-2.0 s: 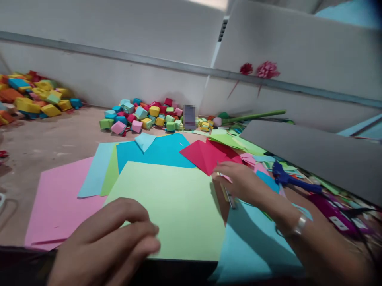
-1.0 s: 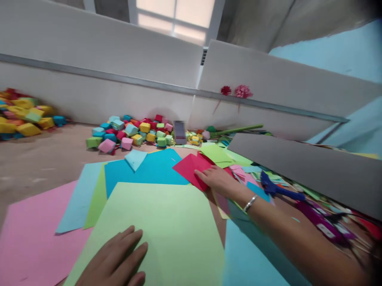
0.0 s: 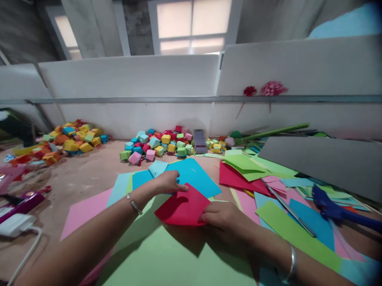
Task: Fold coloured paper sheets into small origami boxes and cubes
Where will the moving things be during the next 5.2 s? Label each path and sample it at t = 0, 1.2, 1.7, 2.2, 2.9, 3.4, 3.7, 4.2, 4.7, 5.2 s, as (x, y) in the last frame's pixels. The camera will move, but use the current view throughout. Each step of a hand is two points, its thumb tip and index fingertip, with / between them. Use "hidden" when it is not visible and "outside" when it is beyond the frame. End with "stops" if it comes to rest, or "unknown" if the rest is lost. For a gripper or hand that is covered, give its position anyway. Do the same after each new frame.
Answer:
red square paper sheet: (183, 207) (202, 198) (206, 199) (212, 211) (231, 200) (229, 204) (257, 180) (247, 183) (255, 170) (231, 192)
large light green paper sheet: (182, 254) (182, 254) (182, 254) (182, 254) (182, 254) (182, 254) (182, 254) (158, 255) (184, 193) (196, 234)
left hand: (187, 189)/(181, 177) (201, 177)/(199, 185) (205, 187)/(203, 188) (212, 197)/(212, 204) (208, 193)/(201, 200) (196, 200)/(192, 207) (196, 230)/(191, 198) outside/(126, 273) (139, 161)/(141, 154) (183, 198)/(183, 183)
right hand: (205, 222)/(202, 226) (214, 195)/(220, 201) (217, 193)/(214, 193) (217, 194)/(216, 201) (234, 184)/(235, 191) (232, 185)/(230, 189) (262, 168)/(265, 172) (254, 170)/(261, 175) (264, 164)/(269, 165) (231, 177)/(232, 175)

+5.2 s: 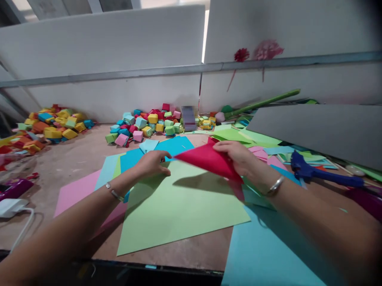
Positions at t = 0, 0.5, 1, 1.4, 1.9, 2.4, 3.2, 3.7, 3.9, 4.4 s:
red square paper sheet: (209, 160) (182, 172) (183, 177) (184, 182) (188, 187) (192, 187) (197, 187) (176, 182) (176, 181) (179, 186)
left hand: (170, 172)/(170, 159) (173, 162)/(172, 167) (171, 167)/(173, 173) (169, 176)/(168, 178) (170, 179)/(177, 179) unknown
right hand: (213, 148)/(214, 146) (182, 159)/(184, 163) (183, 157)/(185, 163) (183, 165)/(183, 169) (183, 168)/(184, 171) (182, 168)/(184, 170) (182, 168)/(184, 170) (184, 167)/(184, 168) (185, 167)/(184, 169) (185, 167)/(183, 171)

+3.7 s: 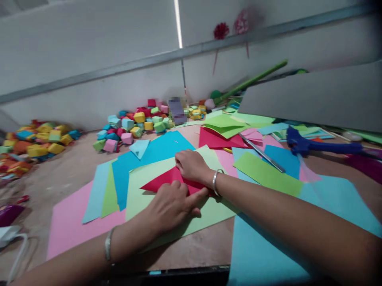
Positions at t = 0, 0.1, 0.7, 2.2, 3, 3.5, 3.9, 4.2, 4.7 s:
red square paper sheet: (171, 180) (171, 178) (176, 183) (164, 150) (158, 159) (161, 149) (157, 159) (164, 166) (167, 170)
left hand: (198, 212)/(202, 190) (202, 216)/(192, 191) (148, 212)/(137, 194) (137, 159)/(139, 136) (139, 160)/(143, 155) (135, 148)/(147, 149) (144, 158)/(145, 155) (149, 164)/(151, 155) (148, 165)/(155, 165)
right hand: (178, 162)/(178, 164) (178, 162)/(178, 164) (179, 162)/(177, 167) (174, 146)/(174, 143) (179, 150)/(176, 136) (176, 150)/(177, 152) (173, 155)/(175, 140) (177, 150)/(178, 150) (180, 155)/(176, 155)

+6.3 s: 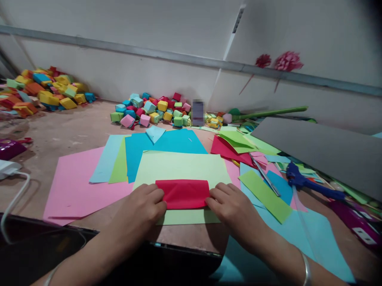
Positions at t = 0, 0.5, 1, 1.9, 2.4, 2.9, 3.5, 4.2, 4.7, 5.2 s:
red square paper sheet: (183, 194) (183, 196) (183, 195) (179, 195) (180, 195) (178, 194) (182, 196) (182, 196) (192, 200) (188, 151)
left hand: (163, 205)/(161, 215) (157, 204)/(157, 217) (177, 222)/(180, 205) (172, 224)/(185, 204) (173, 225)/(185, 204) (180, 227)/(186, 205) (178, 226)/(184, 207) (176, 223)/(185, 205) (191, 209)/(188, 186) (155, 145)/(154, 151)
right hand: (212, 198)/(213, 208) (209, 201)/(209, 211) (213, 212)/(206, 219) (194, 211)/(183, 189) (198, 215)/(187, 188) (193, 200)/(192, 203) (150, 166)/(152, 171) (221, 172)/(218, 177) (197, 187)/(196, 188) (205, 147)/(211, 147)

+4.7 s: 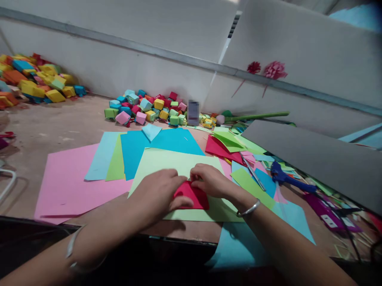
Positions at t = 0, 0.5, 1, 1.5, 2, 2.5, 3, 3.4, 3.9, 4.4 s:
red square paper sheet: (189, 195) (187, 149) (167, 150) (172, 158) (176, 160) (170, 144) (172, 149) (173, 152) (173, 159) (173, 169)
left hand: (189, 203)/(185, 182) (155, 142)/(154, 148) (170, 143)/(175, 139) (174, 148)/(172, 149) (165, 154)/(163, 148) (153, 150)/(153, 142) (165, 159)/(166, 150) (163, 144)/(160, 144) (161, 150)/(162, 148) (161, 157)/(163, 159)
right hand: (194, 183)/(192, 184) (203, 145)/(208, 146) (178, 151)/(183, 157) (181, 151)/(185, 155) (187, 151)/(187, 147) (190, 152)/(183, 134) (189, 144)/(191, 150) (188, 145)/(193, 146) (186, 148)/(185, 148) (185, 157)/(184, 161)

